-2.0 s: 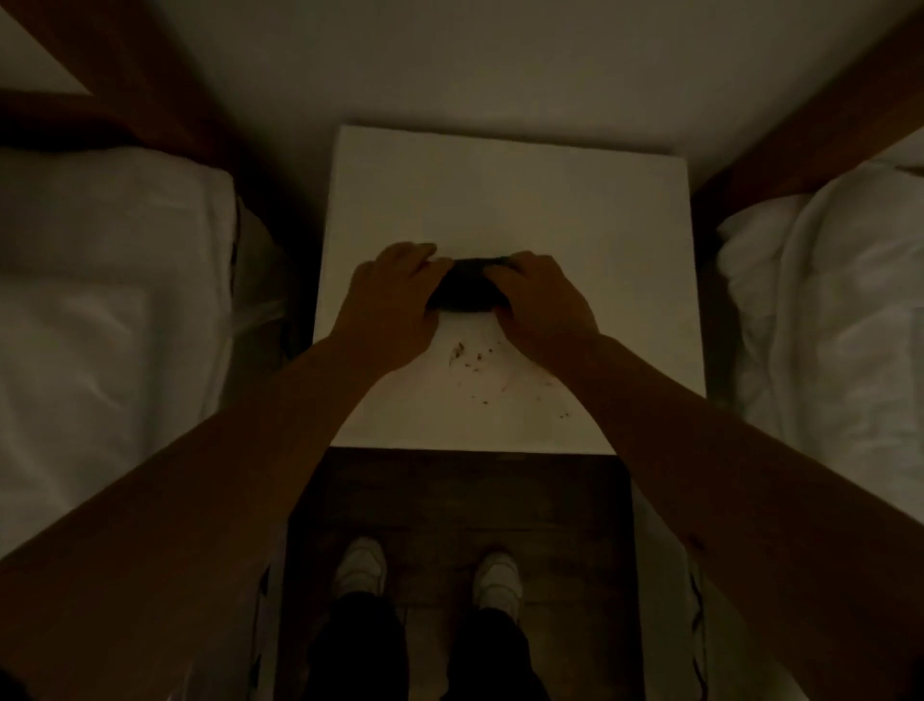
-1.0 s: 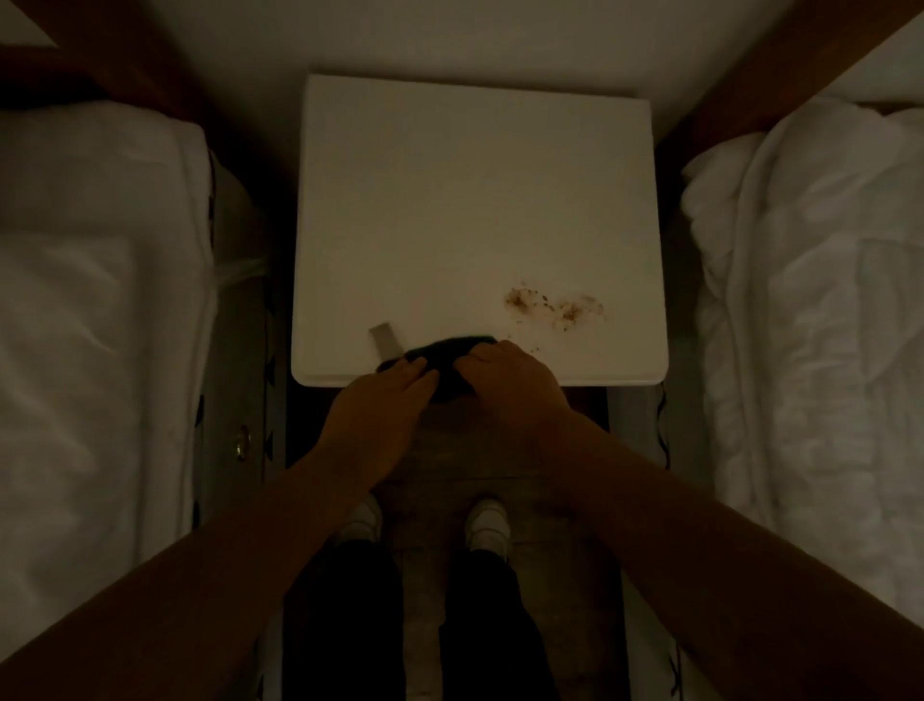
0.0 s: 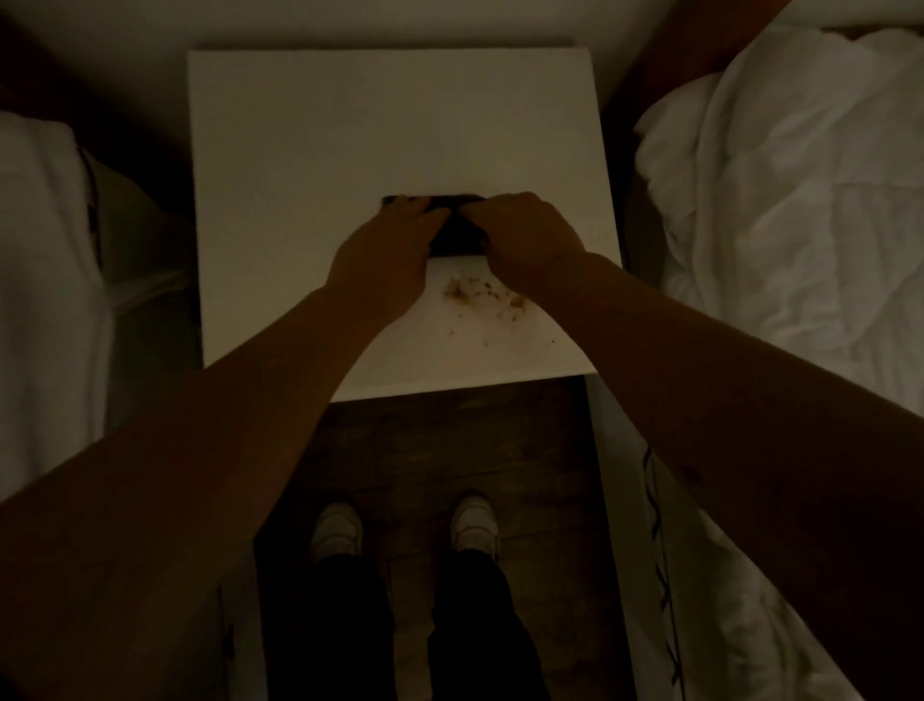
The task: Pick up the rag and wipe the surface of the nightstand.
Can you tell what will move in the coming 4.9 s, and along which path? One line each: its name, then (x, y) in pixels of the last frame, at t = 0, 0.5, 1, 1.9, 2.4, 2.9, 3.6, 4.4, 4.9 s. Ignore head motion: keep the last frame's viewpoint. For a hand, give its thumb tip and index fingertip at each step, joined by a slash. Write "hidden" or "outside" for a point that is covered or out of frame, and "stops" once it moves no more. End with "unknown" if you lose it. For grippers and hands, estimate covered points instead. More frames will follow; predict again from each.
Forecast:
dark green rag: (453, 225) (439, 320) (446, 428) (537, 250) (517, 329) (475, 429) (374, 373) (124, 465) outside
left hand: (418, 238)/(433, 197) (407, 364)/(424, 313) (411, 441)/(439, 405) (502, 265)/(529, 228) (480, 355)/(508, 313) (441, 451)/(468, 416) (355, 380)/(373, 363) (36, 439)/(86, 405) (15, 682)/outside
right hand: (490, 236)/(462, 208) (471, 350)/(453, 326) (459, 445)/(457, 420) (567, 270)/(552, 245) (545, 353)/(530, 321) (490, 445)/(486, 426) (378, 390)/(374, 344) (113, 442)/(56, 394) outside

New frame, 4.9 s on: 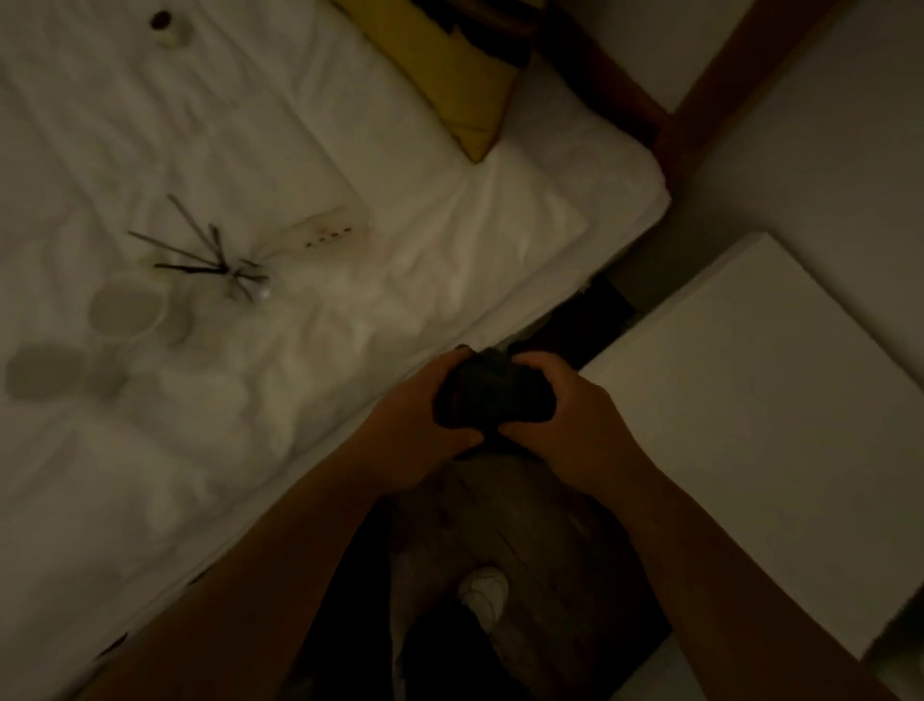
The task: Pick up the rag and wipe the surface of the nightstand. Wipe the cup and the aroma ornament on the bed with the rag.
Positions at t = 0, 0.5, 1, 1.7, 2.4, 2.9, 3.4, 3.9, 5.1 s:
dark green rag: (492, 392) (237, 415) (137, 400) (22, 400) (38, 375) outside outside (72, 425) outside
white ceramic mug: (58, 371) (58, 371) (58, 371) (28, 413) outside outside outside outside outside
left hand: (480, 428)/(468, 344) (219, 418)/(202, 405) (37, 402)/(61, 383) (72, 421)/(9, 379) outside outside outside outside outside
right hand: (494, 419)/(505, 354) (236, 394)/(276, 365) (106, 410)/(145, 371) (15, 427)/(13, 364) (18, 392)/(30, 356) outside outside (57, 431)/(50, 393) outside

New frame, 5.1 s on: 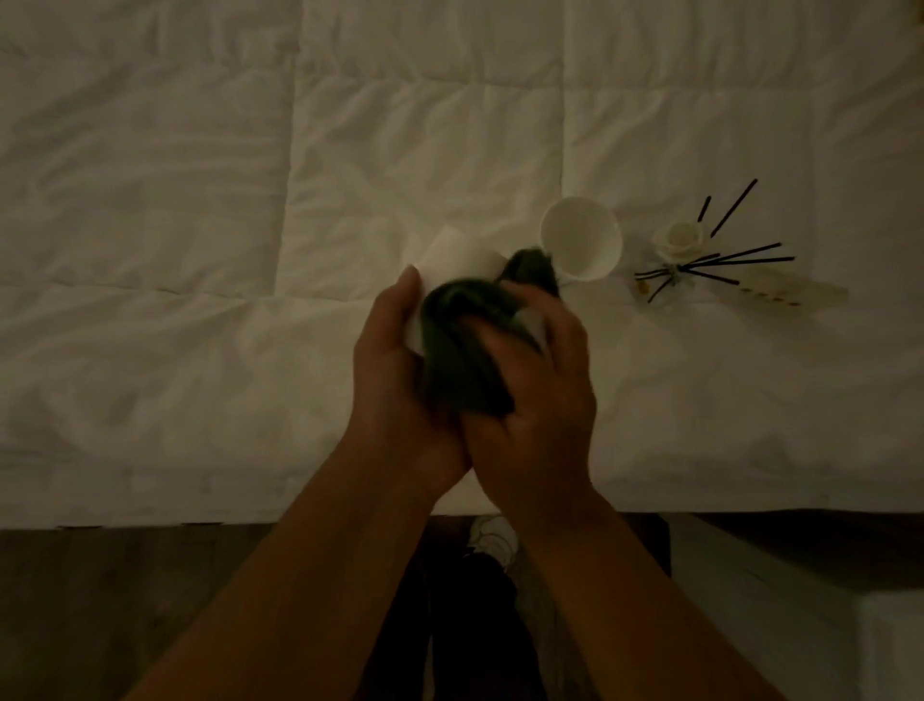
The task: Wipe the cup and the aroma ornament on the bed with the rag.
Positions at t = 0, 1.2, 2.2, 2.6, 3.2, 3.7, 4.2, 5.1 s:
dark green rag: (469, 340) (468, 338) (648, 344) (710, 343) (688, 338) (629, 404) (631, 350) (705, 322)
white ceramic mug: (455, 275) hidden (461, 260) stops
white ceramic mug: (580, 238) (580, 238) (580, 238) (591, 238) (623, 321) (591, 349) (562, 323) (616, 327)
left hand: (427, 278)/(513, 284) (486, 366)/(482, 237) (490, 319)/(453, 209) (613, 303)/(614, 196) (650, 384)/(642, 233) (605, 426)/(609, 255) (585, 305)/(539, 327) (616, 289)/(581, 251)
right hand: (459, 345)/(473, 298) (447, 378)/(441, 352) (677, 326)/(624, 309) (753, 332)/(692, 303) (693, 339)/(687, 295) (611, 384)/(576, 364) (631, 359)/(642, 321) (669, 328)/(675, 284)

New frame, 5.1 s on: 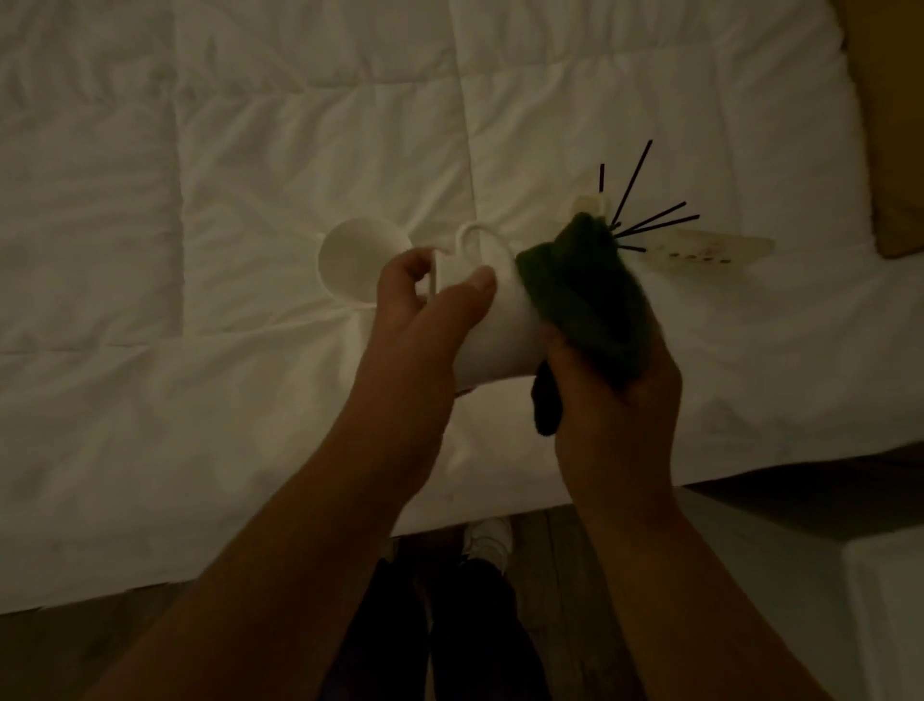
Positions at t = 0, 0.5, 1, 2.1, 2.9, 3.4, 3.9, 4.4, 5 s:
dark green rag: (583, 301) (575, 272) (565, 358) (591, 312) (674, 383) (762, 392) (750, 365) (743, 337) (730, 367)
white ceramic mug: (491, 321) (502, 346) (496, 306) (479, 337) (491, 244) stops
glass reed diffuser with white rose: (609, 231) (609, 231) (609, 231) (609, 231) (609, 231) (609, 231) (674, 296) (736, 345) (743, 337)
left hand: (482, 280)/(461, 244) (470, 328)/(480, 299) (515, 307)/(439, 261) (455, 317)/(463, 278) (539, 295)/(513, 204) (631, 297)/(559, 253) (674, 309)/(659, 257) (715, 361)/(731, 294) (734, 368)/(728, 295)
right hand: (548, 312)/(548, 265) (570, 260)/(553, 237) (565, 312)/(555, 292) (586, 295)/(573, 265) (700, 362)/(650, 337) (793, 381)/(747, 355) (768, 346)/(791, 316) (744, 299)/(733, 279) (744, 325)/(694, 300)

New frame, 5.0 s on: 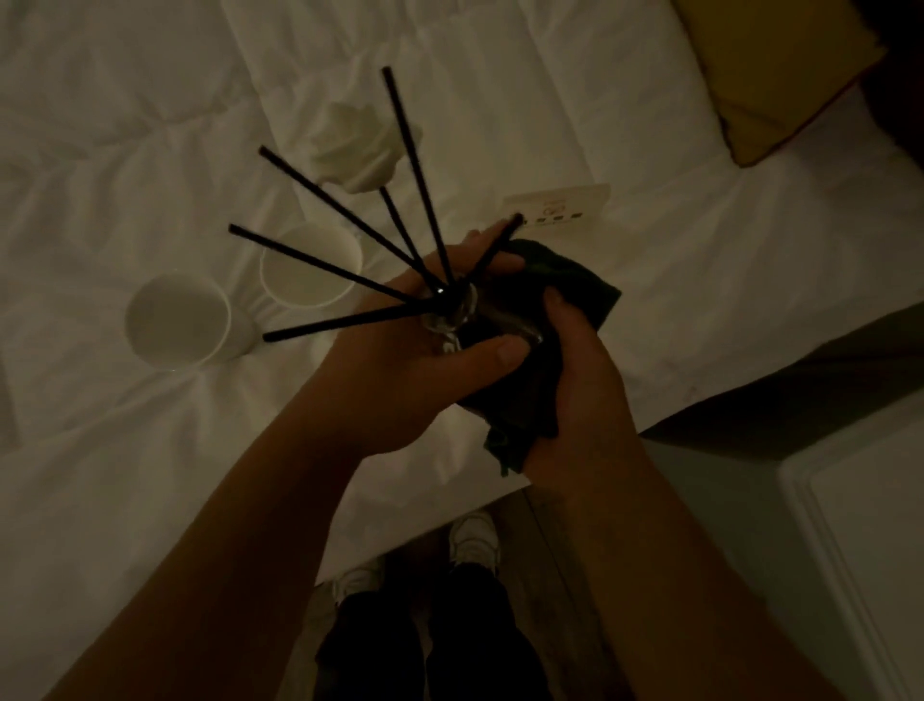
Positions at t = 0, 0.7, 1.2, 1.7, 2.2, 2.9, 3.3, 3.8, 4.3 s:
dark green rag: (541, 340) (529, 323) (566, 272) (547, 278) (478, 335) (587, 351) (653, 321) (719, 276) (739, 221)
glass reed diffuser with white rose: (484, 321) (462, 286) (492, 259) (472, 311) (418, 288) (468, 250) (462, 244) stops
small white no-smoking sign: (557, 207) (557, 207) (557, 207) (557, 207) (557, 207) (557, 207) (557, 207) (557, 207) (645, 208)
left hand: (520, 348)/(512, 266) (507, 294)/(465, 229) (507, 300)/(481, 219) (518, 348)/(498, 255) (464, 311)/(437, 246) (493, 265)/(471, 224) (479, 274)/(442, 231) (579, 288)/(570, 212) (650, 189)/(635, 202)
right hand: (539, 293)/(490, 279) (525, 291)/(500, 262) (548, 249)/(543, 218) (526, 262)/(522, 233) (460, 324)/(474, 263) (577, 345)/(592, 287) (636, 327)/(637, 269) (699, 272)/(739, 209) (709, 230)/(745, 157)

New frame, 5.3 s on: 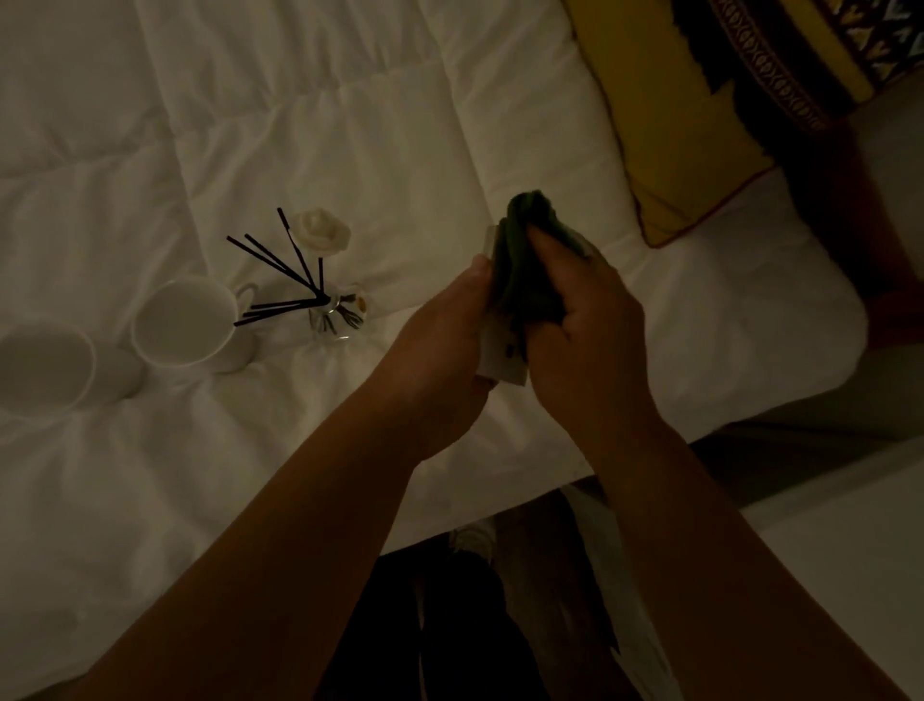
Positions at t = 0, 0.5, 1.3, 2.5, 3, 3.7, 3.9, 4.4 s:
dark green rag: (525, 267) (508, 310) (556, 305) (501, 350) (506, 383) (549, 397) (560, 400) (530, 372)
small white no-smoking sign: (500, 318) (486, 256) (493, 338) (464, 265) (455, 281) (471, 268) (456, 280) (436, 262)
left hand: (477, 262)/(536, 273) (463, 237)/(521, 261) (474, 286)/(521, 294) (407, 234)/(497, 248) (470, 259)/(480, 255) (454, 283)/(449, 249) (442, 309)/(438, 257) (500, 359)/(504, 319)
right hand: (535, 294)/(529, 214) (504, 316)/(502, 258) (560, 272)/(551, 238) (500, 369)/(495, 314) (511, 397)/(495, 347) (539, 406)/(547, 350) (551, 392)/(562, 339) (540, 356)/(534, 305)

